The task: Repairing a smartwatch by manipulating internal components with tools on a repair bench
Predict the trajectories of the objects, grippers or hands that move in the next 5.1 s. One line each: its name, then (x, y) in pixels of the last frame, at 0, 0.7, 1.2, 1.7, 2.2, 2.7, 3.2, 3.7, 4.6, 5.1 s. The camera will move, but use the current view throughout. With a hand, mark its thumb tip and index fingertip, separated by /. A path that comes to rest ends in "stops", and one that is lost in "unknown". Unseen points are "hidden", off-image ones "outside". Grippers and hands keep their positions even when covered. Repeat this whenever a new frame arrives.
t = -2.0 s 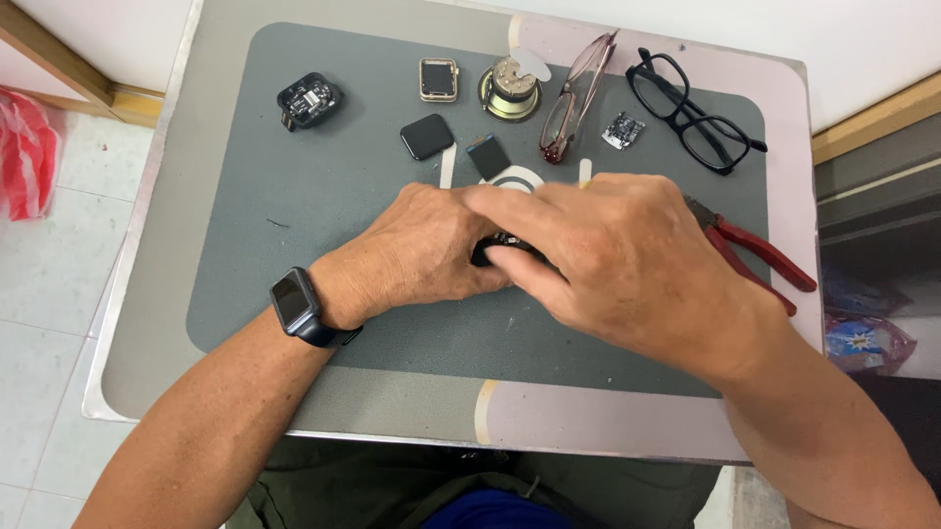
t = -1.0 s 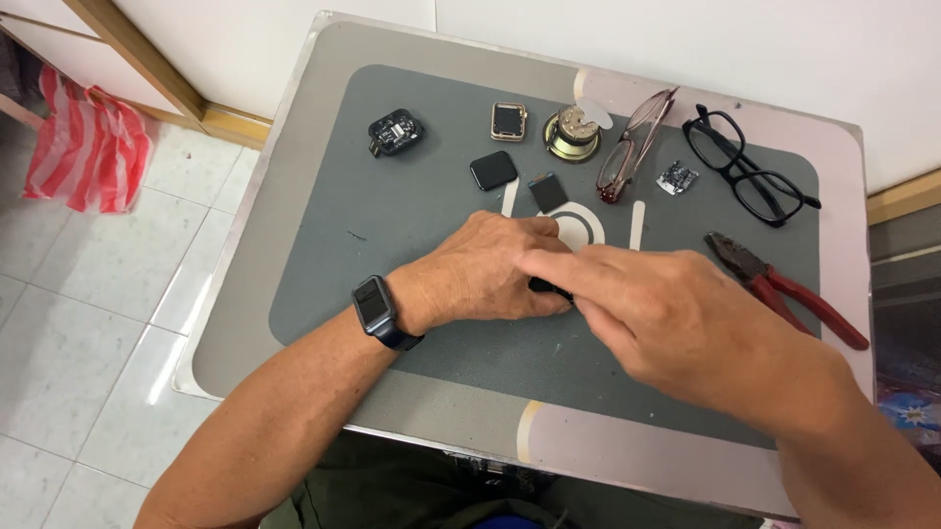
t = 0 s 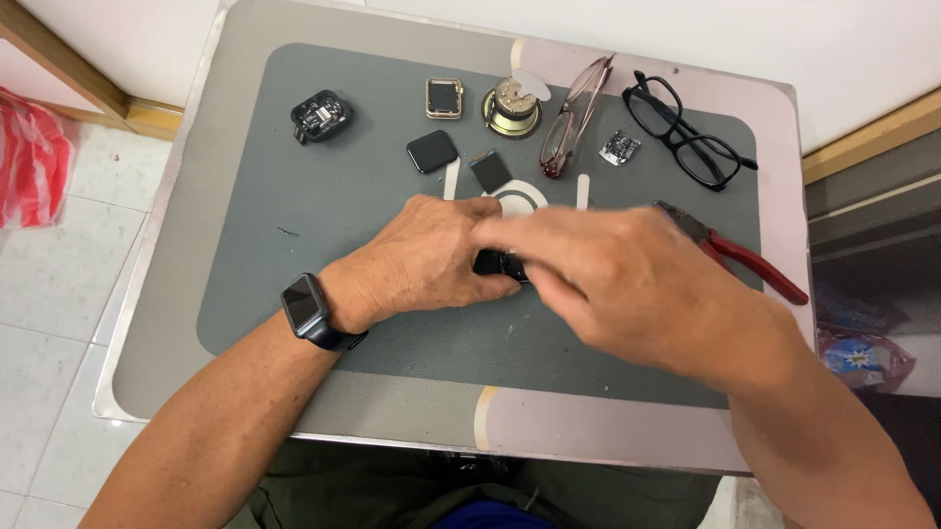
empty dark smartwatch case: (509, 266) (522, 265) (513, 266) (521, 273) (530, 258) (541, 256) (524, 246) (527, 236) (538, 232) (533, 238)
left hand: (512, 282)/(508, 244) (516, 284)/(501, 254) (519, 283)/(511, 250) (539, 279)/(512, 262) (557, 258)/(537, 236) (547, 268)/(525, 242) (519, 258)/(507, 231) (525, 253)/(531, 214) (523, 249)/(535, 211) (524, 253)/(511, 227)
right hand: (540, 262)/(477, 236) (542, 256)/(502, 196) (545, 259)/(511, 221) (594, 246)/(551, 203) (594, 211)/(546, 203) (563, 214)/(551, 191) (541, 234)/(529, 178) (560, 195)/(511, 159) (545, 219)/(554, 177) (579, 211)/(523, 173)

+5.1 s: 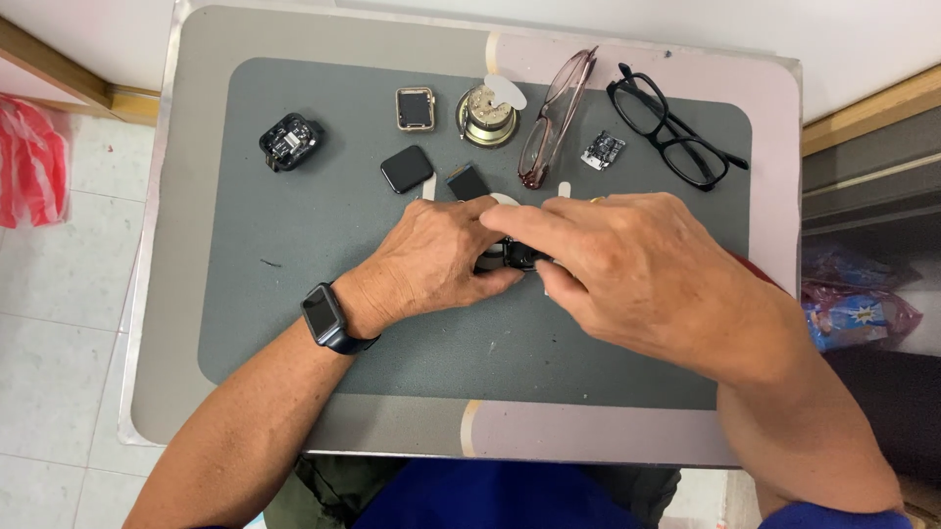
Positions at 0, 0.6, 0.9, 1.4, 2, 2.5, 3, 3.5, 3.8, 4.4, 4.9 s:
black precision screwdriver: hidden hidden hidden hidden hidden (623, 157) (598, 143) (632, 140) (695, 277) (685, 356) (693, 356)
left hand: (510, 270)/(496, 242) (512, 270)/(493, 244) (506, 266)/(517, 232) (505, 266)/(511, 230) (510, 269)/(520, 222) (513, 285)/(519, 224) (504, 179)/(493, 153) (498, 176)/(493, 167) (484, 111)/(485, 118) (490, 103)/(491, 118) (463, 122)/(459, 153)
right hand: (554, 250)/(496, 218) (554, 245)/(498, 219) (551, 231)/(501, 203) (534, 246)/(495, 196) (547, 241)/(502, 190) (597, 157)/(591, 69) (582, 134)/(587, 56) (614, 123)/(635, 43) (706, 271)/(736, 218) (702, 356)/(729, 319) (711, 352)/(740, 321)

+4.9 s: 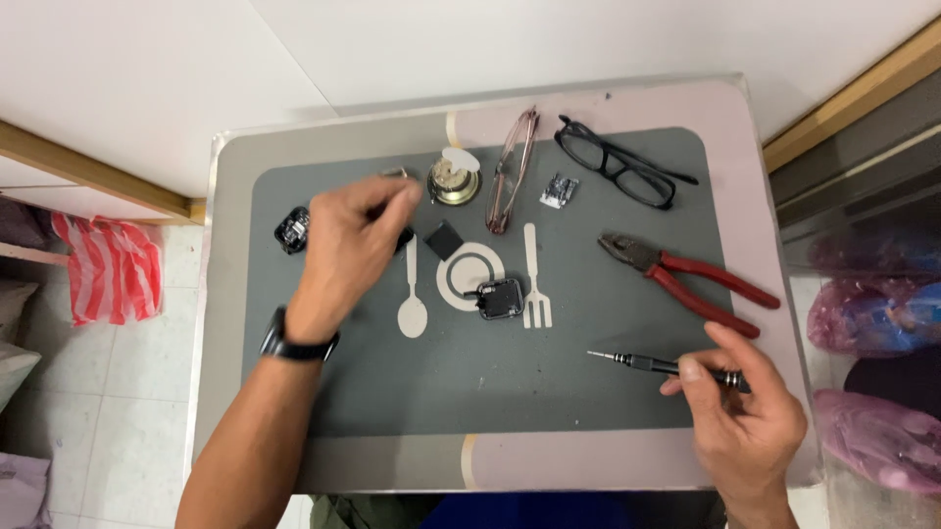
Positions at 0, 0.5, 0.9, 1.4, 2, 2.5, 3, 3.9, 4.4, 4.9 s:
empty dark smartwatch case: (500, 298) (500, 298) (499, 303) (489, 335) (451, 336) (469, 334) (475, 334) (476, 339) stops
black precision screwdriver: (670, 367) (686, 385) (673, 387) (727, 413) (572, 413) (565, 367) (559, 376) (568, 377) (571, 369) (572, 366)
left hand: (412, 192)/(414, 216) (489, 334)/(477, 269) (493, 323)/(496, 275) (483, 363)/(445, 310) (449, 365)/(404, 319) (451, 366)/(402, 324) (455, 356)/(423, 319) (459, 374)/(433, 319) (465, 377)/(446, 319) (466, 380)/(450, 318)
right hand: (688, 361)/(711, 327) (719, 377)/(732, 333) (699, 379)/(711, 335) (737, 383)/(722, 328) (544, 334)/(509, 313) (506, 343)/(505, 326) (501, 347)/(501, 331) (509, 350)/(504, 334) (513, 346)/(506, 349) (514, 345)/(509, 355)

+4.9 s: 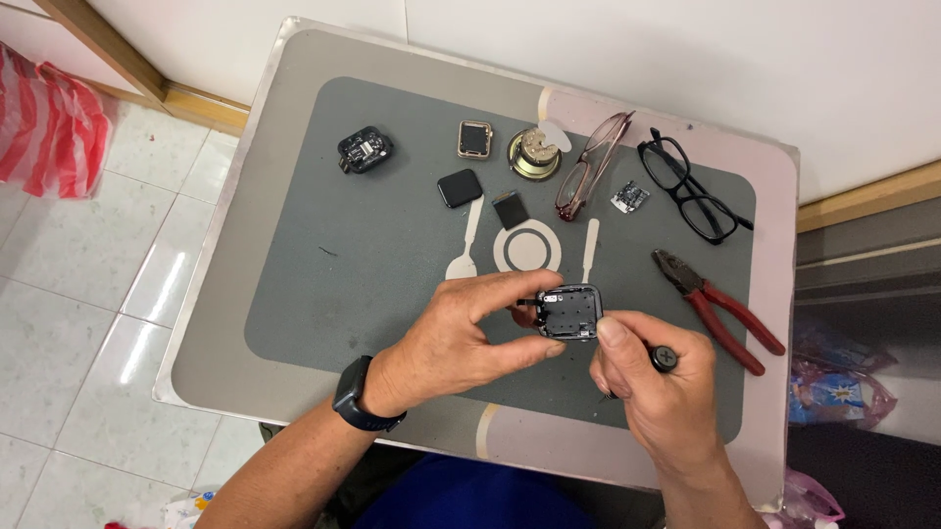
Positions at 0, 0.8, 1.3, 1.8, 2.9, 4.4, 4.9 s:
empty dark smartwatch case: (569, 313) (561, 317) (422, 194) (422, 145) (422, 145) (509, 224) (537, 261)
black smartwatch body with exposed circuit board: (365, 148) (365, 148) (365, 148) (367, 148) (457, 285) (535, 322) (535, 322)
black precision screwdriver: (660, 357) (642, 363) (673, 429) (676, 434) (666, 387) (610, 253) (605, 257)
left hand: (555, 347)/(560, 282) (556, 349)/(561, 293) (422, 220)/(412, 170) (365, 149)/(332, 99) (464, 312)/(469, 244) (508, 268)/(510, 192) (517, 290)/(533, 223)
right hand: (607, 325)/(586, 334) (591, 336)/(579, 331) (718, 396)/(680, 375) (724, 406)/(679, 383) (668, 383)/(664, 380) (576, 263)/(560, 232) (573, 267)/(542, 265)

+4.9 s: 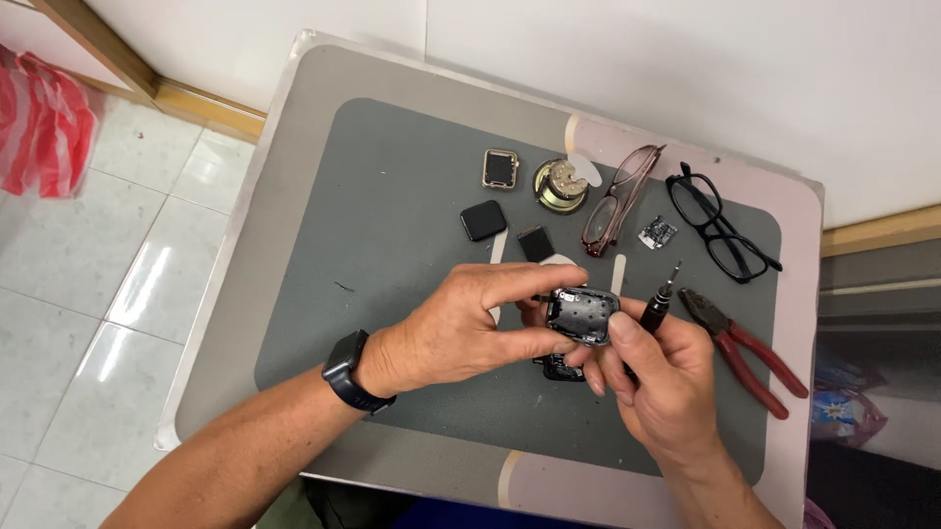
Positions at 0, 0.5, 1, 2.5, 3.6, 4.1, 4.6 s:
empty dark smartwatch case: (582, 314) (588, 317) (588, 316) (436, 178) (421, 182) stops
black smartwatch body with exposed circuit board: (563, 367) (563, 367) (563, 367) (563, 367) (582, 337) (576, 332) (577, 331)
black precision screwdriver: (654, 312) (660, 320) (660, 317) (685, 288) (724, 363) (693, 362) (674, 348)
left hand: (563, 347)/(583, 277) (566, 347)/(590, 281) (564, 345)/(588, 280) (439, 198)/(433, 171) (572, 350)/(594, 309) (563, 345)/(592, 306) (575, 350)/(587, 309)
right hand: (620, 322)/(583, 314) (623, 331)/(586, 312) (624, 329)/(585, 315) (677, 310)/(660, 261) (708, 357)/(731, 328) (683, 341)/(694, 355) (655, 331)/(696, 336)

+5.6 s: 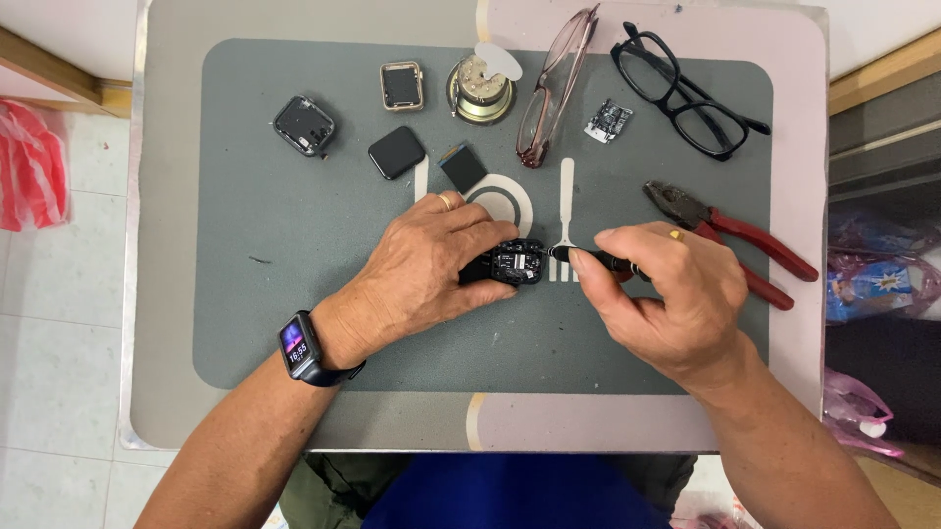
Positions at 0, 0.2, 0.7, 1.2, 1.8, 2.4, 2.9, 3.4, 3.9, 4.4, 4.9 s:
black smartwatch body with exposed circuit board: (516, 262) (517, 261) (518, 262) (518, 264) (507, 265) (507, 264) (513, 257) (507, 258) (514, 260) (511, 266) (500, 239)
black precision screwdriver: (600, 260) (598, 259) (598, 262) (590, 262) (522, 238) (519, 232) (517, 227) hidden hidden hidden hidden
left hand: (516, 292)/(518, 233) (516, 292)/(518, 233) (518, 293)/(519, 235) (518, 295)/(517, 236) (511, 299)/(515, 238) (513, 296)/(507, 244) (529, 285)/(513, 238) (526, 292)/(509, 246) (527, 295)/(512, 239) (518, 293)/(517, 233) (517, 264)/(495, 210)
right hand: (577, 245)/(613, 242) (574, 244)/(609, 241) (574, 248)/(606, 243) (567, 245)/(597, 247) (548, 230)/(514, 225) (510, 217)/(568, 238) (528, 228)/(545, 228) (536, 233)/(553, 251) (527, 242)/(518, 222) (528, 235)/(524, 228) (540, 198)/(494, 190)

